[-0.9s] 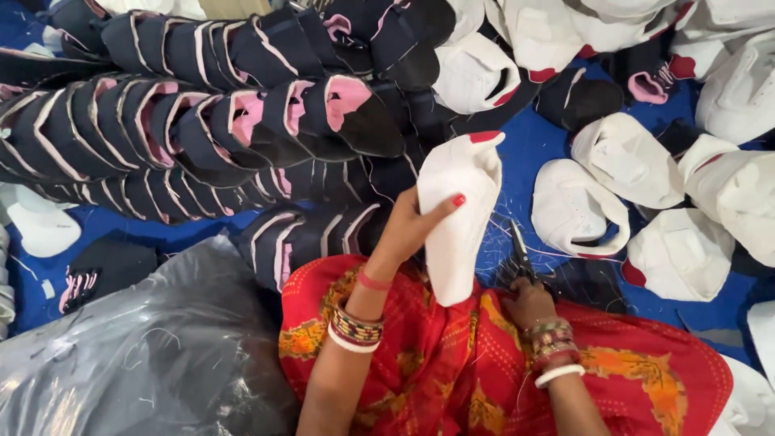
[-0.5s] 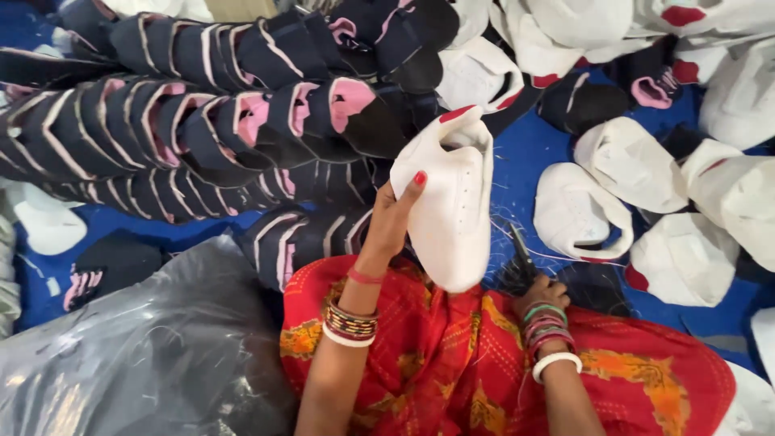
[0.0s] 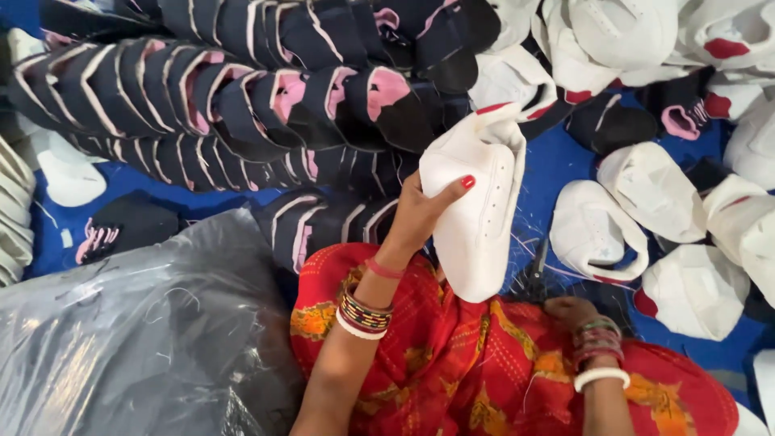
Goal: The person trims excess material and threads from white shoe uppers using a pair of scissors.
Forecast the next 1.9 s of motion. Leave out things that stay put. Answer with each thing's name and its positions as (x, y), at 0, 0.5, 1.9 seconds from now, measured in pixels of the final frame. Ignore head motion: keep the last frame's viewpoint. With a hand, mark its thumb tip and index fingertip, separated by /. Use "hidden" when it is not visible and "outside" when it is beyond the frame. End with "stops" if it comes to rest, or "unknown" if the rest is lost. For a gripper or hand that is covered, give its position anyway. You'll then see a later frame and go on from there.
white shoe upper with red heel tab: (473, 203) (468, 204) (487, 244)
left hand: (463, 186)/(463, 166) (469, 191)/(470, 171) (484, 221)/(487, 201)
right hand: (544, 307)/(547, 301) (499, 298)/(548, 287) (540, 289)/(567, 275)

